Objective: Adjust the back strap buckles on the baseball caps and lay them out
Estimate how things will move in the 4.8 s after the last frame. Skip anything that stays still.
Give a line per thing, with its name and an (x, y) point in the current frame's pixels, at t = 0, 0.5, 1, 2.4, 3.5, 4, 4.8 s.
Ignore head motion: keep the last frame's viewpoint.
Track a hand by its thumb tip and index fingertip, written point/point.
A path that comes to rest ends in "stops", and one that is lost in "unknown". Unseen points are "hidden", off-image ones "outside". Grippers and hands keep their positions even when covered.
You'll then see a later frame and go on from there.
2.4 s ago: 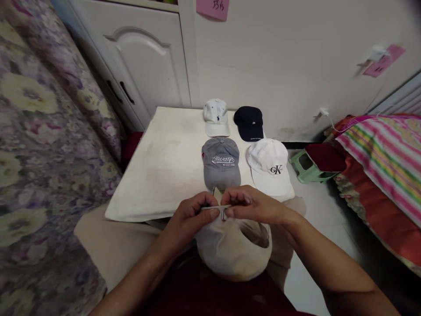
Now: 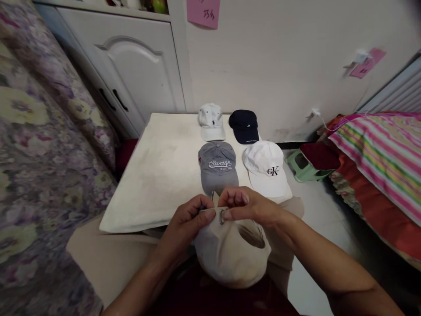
beige baseball cap: (232, 248) (231, 247) (229, 248) (231, 246) (221, 227) (212, 211) (209, 205)
left hand: (216, 211)/(210, 217) (215, 210)/(210, 215) (212, 207)/(211, 215) (221, 209)/(218, 218) (193, 175)/(199, 180) (172, 176)/(178, 179) (166, 170)/(175, 166)
right hand: (222, 218)/(222, 211) (220, 222)/(219, 212) (226, 215)/(221, 207) (237, 206)/(238, 212) (259, 183)/(245, 175) (242, 171)/(232, 163) (246, 162)/(227, 168)

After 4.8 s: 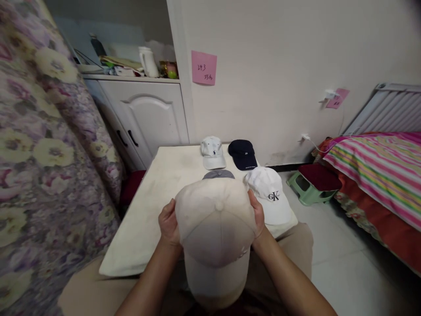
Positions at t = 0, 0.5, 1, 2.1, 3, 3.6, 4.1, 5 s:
beige baseball cap: (216, 235) (216, 236) (215, 249) (177, 177) (180, 167) stops
left hand: (177, 202)/(185, 198) (184, 205)/(186, 201) (182, 256)/(185, 249) (163, 202)/(165, 183) (168, 179)/(168, 176) (166, 186)/(164, 186) (170, 194)/(167, 190) (203, 225)/(205, 220)
right hand: (248, 190)/(231, 196) (243, 190)/(228, 193) (236, 200)/(227, 202) (232, 224)/(221, 223) (226, 237)/(222, 241) (226, 237)/(222, 240) (226, 235)/(222, 238) (240, 226)/(237, 229)

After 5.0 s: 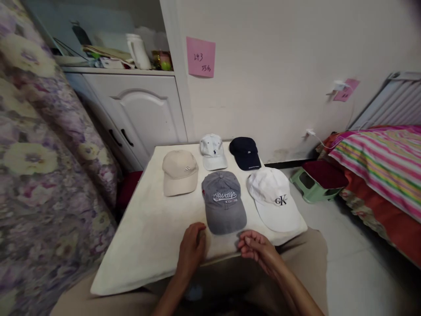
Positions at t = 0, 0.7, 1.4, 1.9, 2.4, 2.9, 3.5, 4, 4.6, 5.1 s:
left hand: (204, 234)/(206, 228) (205, 253)/(207, 256) (210, 257)/(214, 263) (212, 259)/(221, 253) (214, 259)/(223, 252) (216, 228)/(210, 201) (213, 202)/(180, 169) (214, 201)/(184, 168) (208, 197)/(196, 173) (178, 202)/(175, 198)
right hand: (245, 237)/(242, 238) (244, 234)/(241, 237) (234, 242)/(230, 246) (229, 257)/(225, 247) (227, 257)/(225, 248) (239, 228)/(245, 197) (263, 195)/(288, 159) (265, 193)/(287, 158) (258, 193)/(261, 170) (224, 253)/(234, 258)

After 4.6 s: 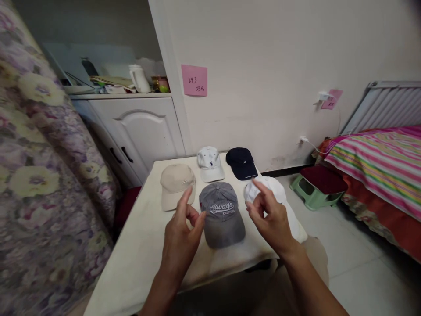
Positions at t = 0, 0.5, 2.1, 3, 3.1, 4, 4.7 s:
beige baseball cap: (177, 185) (177, 185) (251, 307) (256, 306) (255, 304) outside outside
left hand: (203, 210)/(191, 187) (177, 217)/(174, 212) unknown
right hand: (251, 203)/(252, 181) (224, 269)/(234, 274) (276, 250)/(258, 245) (298, 259)/(274, 257) (295, 263)/(273, 261) (296, 278)/(268, 268) (233, 287)/(229, 272)

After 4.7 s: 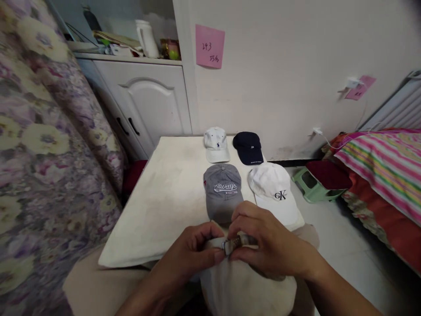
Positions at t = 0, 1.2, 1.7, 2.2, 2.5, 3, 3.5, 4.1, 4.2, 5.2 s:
beige baseball cap: (247, 284) (238, 277) (238, 274) (235, 277) (235, 278) (232, 282) (232, 282) (232, 282) (233, 281) (222, 249)
left hand: (228, 255)/(224, 250) (223, 249)/(222, 242) (229, 240)/(225, 246) (221, 238)/(217, 246) (227, 243)/(222, 247) (226, 245)/(221, 244) (217, 248)/(215, 245) (210, 249)/(214, 243) (210, 247)/(214, 241) (182, 217)/(190, 221)
right hand: (233, 253)/(231, 241) (240, 244)/(238, 241) (234, 236)/(239, 239) (236, 225)/(246, 226) (230, 230)/(238, 231) (225, 246)/(230, 249) (239, 222)/(244, 228) (272, 239)/(254, 234) (275, 248)/(253, 238) (261, 216)/(241, 204)

